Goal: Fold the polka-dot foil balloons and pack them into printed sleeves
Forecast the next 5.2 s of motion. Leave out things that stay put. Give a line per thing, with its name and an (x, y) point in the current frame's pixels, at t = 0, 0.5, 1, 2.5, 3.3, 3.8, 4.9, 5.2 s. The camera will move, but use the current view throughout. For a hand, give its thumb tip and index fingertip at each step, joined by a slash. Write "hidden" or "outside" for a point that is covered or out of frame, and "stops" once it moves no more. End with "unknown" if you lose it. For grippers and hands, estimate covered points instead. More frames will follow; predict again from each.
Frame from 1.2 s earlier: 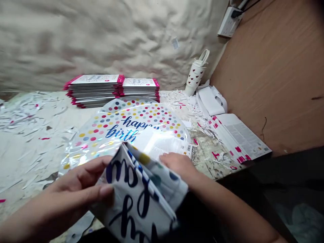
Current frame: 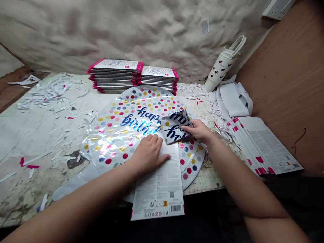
polka-dot foil birthday balloon: (176, 128) (169, 131) (170, 137) hidden hidden hidden hidden hidden
white and pink printed sleeve: (160, 179) (158, 184) (163, 189) (167, 182) (167, 189) (169, 191) (151, 149) (162, 151)
left hand: (171, 155)/(162, 147) (173, 158)/(162, 159) (171, 159)/(169, 163) (154, 148)/(161, 149) (155, 151)/(159, 159) (161, 150)/(167, 157) (167, 219)/(176, 189) (141, 183)/(143, 171)
right hand: (180, 128)/(181, 128) (176, 131)/(177, 131) (169, 134)/(171, 131) (160, 151)/(158, 152) (166, 150)/(165, 152) (166, 156)/(165, 160) (168, 145)/(159, 139) (175, 154)/(169, 144)

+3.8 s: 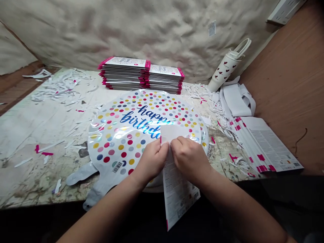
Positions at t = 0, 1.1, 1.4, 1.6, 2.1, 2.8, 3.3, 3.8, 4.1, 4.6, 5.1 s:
white and pink printed sleeve: (178, 175) (160, 139) (169, 143) (162, 138) (159, 132) (158, 131) (161, 132) (176, 126) (187, 111) (128, 59) (128, 61)
polka-dot foil birthday balloon: (144, 126) (144, 126) (144, 126) (144, 126) (144, 126) (144, 126) (144, 126) (144, 126) (144, 126) (144, 126) (158, 132)
left hand: (169, 142)/(174, 149) (174, 204)/(181, 179) (150, 170)/(153, 159) (155, 165)/(166, 158) (160, 150)/(155, 148) (154, 148)/(156, 151) (154, 149)/(157, 155) (157, 144)/(157, 130) (153, 130)/(157, 110) (130, 67)/(136, 61) (154, 156)/(159, 141)
right hand: (173, 147)/(172, 151) (174, 138)/(165, 132) (180, 148)/(174, 138) (177, 153)/(169, 145) (174, 152)/(171, 147) (171, 153)/(164, 146) (166, 159)/(161, 150) (206, 139)/(210, 132) (203, 120)/(203, 112) (204, 140)/(201, 130) (183, 193)/(173, 171)

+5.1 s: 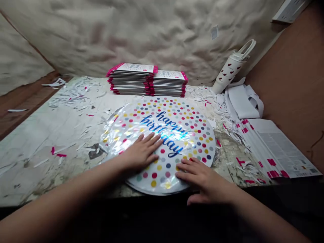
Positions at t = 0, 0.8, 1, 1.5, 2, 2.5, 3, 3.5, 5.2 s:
polka-dot foil birthday balloon: (163, 135) (165, 134) (166, 132) (167, 129) (164, 130) (157, 129) (164, 139) (165, 139) (166, 125)
polka-dot foil birthday balloon: hidden hidden hidden hidden hidden (149, 170) hidden hidden (168, 172)
left hand: (159, 159)/(164, 144) (149, 183)/(157, 179) (148, 172)/(157, 166) (155, 164)/(149, 167) (154, 166)/(159, 161) (136, 212)/(144, 194) (119, 169)/(134, 160) (120, 166)/(134, 159) (180, 150)/(172, 133)
right hand: (188, 198)/(177, 175) (188, 183)/(180, 179) (191, 169)/(186, 169) (169, 167)/(163, 161) (163, 154)/(167, 163) (183, 136)/(184, 145) (198, 177)/(185, 161) (219, 161)/(208, 150) (196, 150)/(196, 137)

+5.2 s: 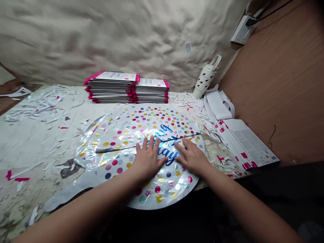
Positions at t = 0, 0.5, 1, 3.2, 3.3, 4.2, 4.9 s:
polka-dot foil birthday balloon: (152, 132) (136, 124) (130, 130) (231, 63) (209, 56) (160, 146) (157, 155)
polka-dot foil birthday balloon: (154, 179) (173, 134) (171, 142) (143, 139) (140, 137) (135, 137) (135, 137)
right hand: (181, 153)/(180, 140) (121, 151)/(119, 126) (131, 156)/(118, 149) (248, 69)/(242, 78) (221, 76)/(217, 77) (175, 166)/(168, 164) (178, 164)/(169, 165)

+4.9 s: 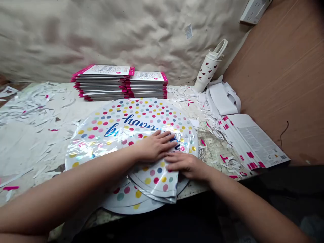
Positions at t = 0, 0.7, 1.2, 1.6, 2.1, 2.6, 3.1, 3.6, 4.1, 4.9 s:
polka-dot foil birthday balloon: (154, 159) (153, 158) (155, 160) (154, 170) (150, 156) (146, 151) (151, 152) (163, 177) (160, 152) (162, 149)
left hand: (168, 154)/(178, 145) (172, 157)/(180, 147) (175, 153)/(180, 141) (142, 163)/(149, 147) (124, 161)/(131, 147) (157, 183)/(159, 161) (157, 180)/(157, 158) (149, 186)/(163, 171) (152, 158)/(146, 165) (160, 153)/(150, 154)
right hand: (178, 168)/(168, 169) (180, 170)/(169, 168) (182, 175)/(175, 176) (186, 171)/(180, 174) (176, 144)/(181, 149) (168, 148)/(167, 135) (176, 163)/(170, 158) (175, 177)/(163, 169) (173, 149)/(171, 149) (168, 152)/(170, 133)

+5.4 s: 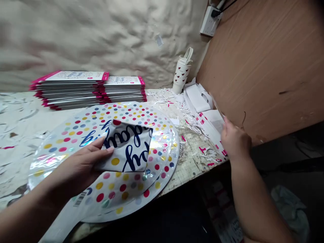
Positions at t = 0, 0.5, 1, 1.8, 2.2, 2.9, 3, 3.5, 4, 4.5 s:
polka-dot foil birthday balloon: (127, 147) (136, 177) (160, 128) (137, 137) (136, 140) (135, 151) (136, 153) hidden hidden hidden
white and pink printed sleeve: (219, 111) (144, 143) (141, 154) (137, 200) (136, 199) (140, 202) (140, 203) (133, 164) (144, 181) (150, 188)
left hand: (115, 149)/(119, 136) (124, 172)/(133, 161) (156, 186)/(155, 161) (140, 167)/(131, 161) (136, 162)/(131, 173) (135, 170)/(136, 170) (134, 171)/(136, 170) (116, 163)/(117, 155) (121, 162)/(131, 159) (128, 165)/(135, 161)
right hand: (221, 127)/(222, 119) (154, 149)/(156, 143) (164, 130)/(166, 129) (141, 135)/(145, 135) (144, 139)/(145, 138) (130, 149)/(130, 146) (131, 149)/(128, 146) (138, 162)/(131, 143) (148, 142)/(148, 143) (136, 158)/(134, 162)

